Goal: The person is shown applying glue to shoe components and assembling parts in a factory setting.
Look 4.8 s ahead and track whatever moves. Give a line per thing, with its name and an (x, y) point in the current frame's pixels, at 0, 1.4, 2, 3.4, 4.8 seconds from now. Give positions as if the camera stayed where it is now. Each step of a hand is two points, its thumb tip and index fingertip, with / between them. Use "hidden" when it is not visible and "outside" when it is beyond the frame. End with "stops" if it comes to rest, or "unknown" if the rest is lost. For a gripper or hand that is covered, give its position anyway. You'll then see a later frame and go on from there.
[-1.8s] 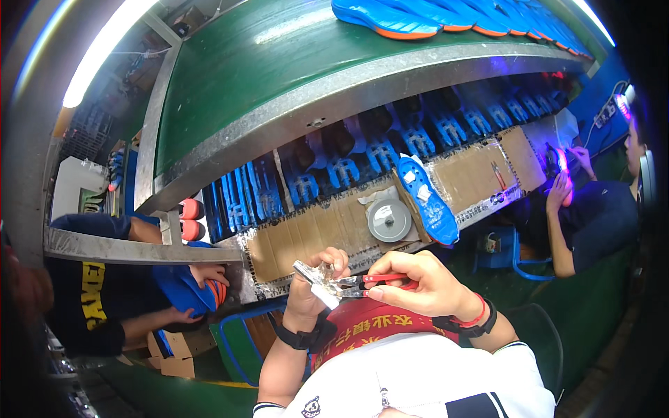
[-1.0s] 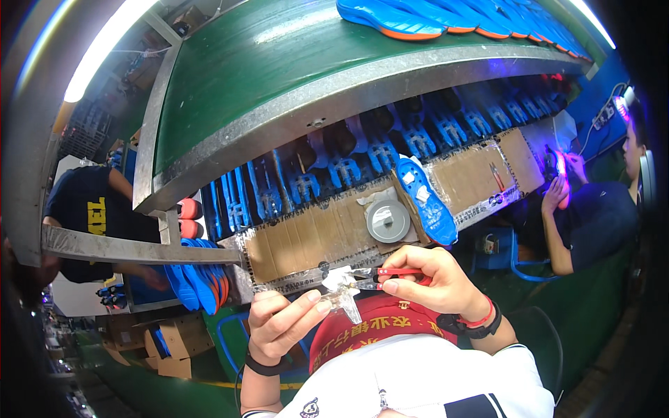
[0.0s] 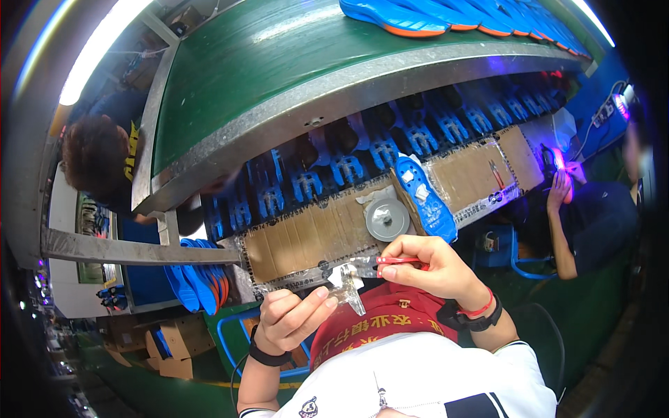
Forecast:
red-handled cutting pliers: (386, 265) (387, 269) (385, 266) (372, 267) (376, 262)
small metal tool with white tape: (347, 287) (347, 278) hidden (343, 266) (335, 256)
right hand: (382, 270)/(379, 265) (380, 277)/(388, 263) (378, 271)/(386, 257) (362, 274)/(370, 258) (364, 269)/(371, 254)

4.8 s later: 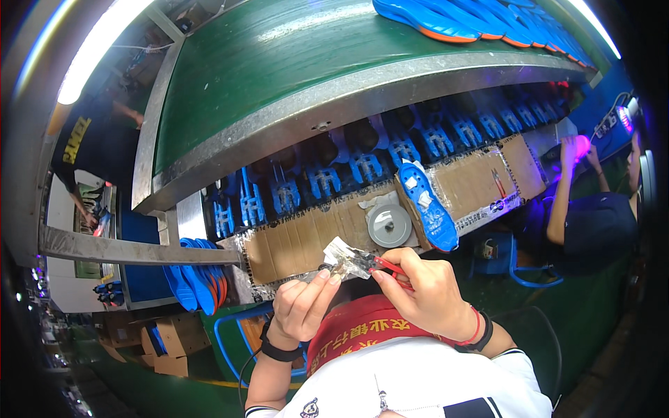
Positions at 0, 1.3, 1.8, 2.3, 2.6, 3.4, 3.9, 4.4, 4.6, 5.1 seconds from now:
red-handled cutting pliers: (390, 270) (387, 276) (385, 276) (385, 275) (384, 274) (383, 275) (379, 275) stops

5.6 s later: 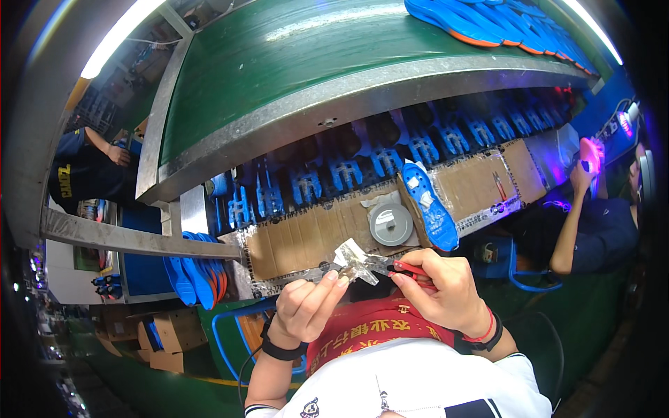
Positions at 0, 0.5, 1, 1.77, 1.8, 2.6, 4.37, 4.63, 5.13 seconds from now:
red-handled cutting pliers: (403, 271) (396, 270) (392, 259) (386, 266) (386, 265) (385, 259) (380, 262) stops
right hand: (397, 277)/(405, 263) (388, 277)/(396, 263) (384, 265)/(391, 252) (377, 272)/(385, 258) (378, 272)/(385, 259) (376, 265)/(384, 252) (372, 266)/(379, 255) stops

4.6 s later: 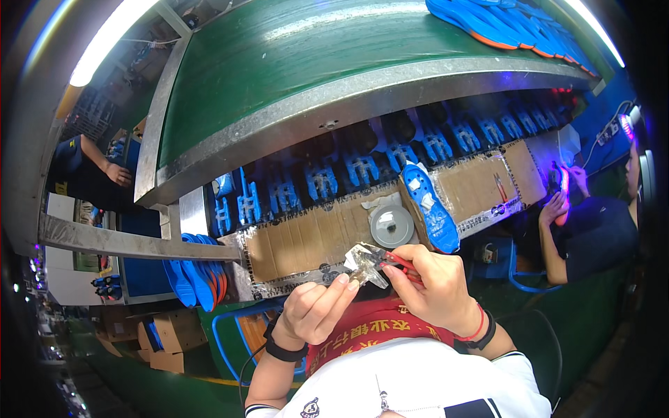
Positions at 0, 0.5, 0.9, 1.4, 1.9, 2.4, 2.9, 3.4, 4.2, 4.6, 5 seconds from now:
red-handled cutting pliers: (398, 264) (398, 267) (393, 265) (386, 265) (390, 269) (388, 272) (383, 278) (383, 272) (378, 267) (375, 272) (374, 271)
small metal tool with white tape: (364, 269) (361, 268) (360, 268) (358, 270) (355, 269) (351, 269) (349, 270) (347, 271) stops
right hand: (389, 267)/(396, 256) (390, 272)/(397, 259) (387, 271)/(393, 259) (380, 271)/(387, 260) (383, 275)/(390, 264) (381, 276)/(389, 265) (375, 282)/(382, 269) (375, 277)/(383, 264) (370, 271)/(377, 260) stops

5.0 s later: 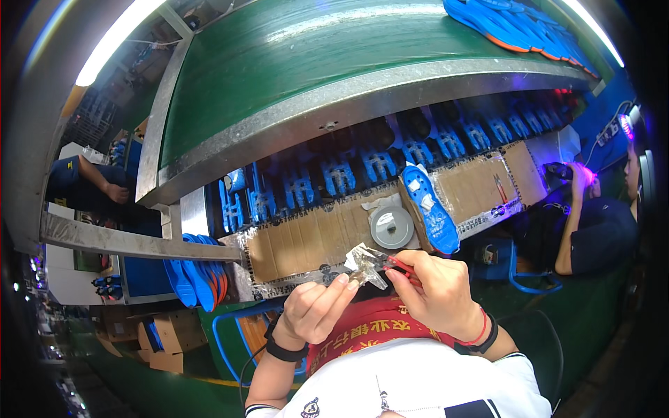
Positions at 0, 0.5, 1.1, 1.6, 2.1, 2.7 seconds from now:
red-handled cutting pliers: (400, 268) (394, 269) (389, 278) (393, 276) (391, 277) hidden
small metal tool with white tape: (365, 268) (361, 266) (358, 267) (356, 268) (353, 269) (350, 270)
right hand: (393, 272)/(400, 259) (386, 274)/(393, 261) (385, 279)/(391, 267) stops

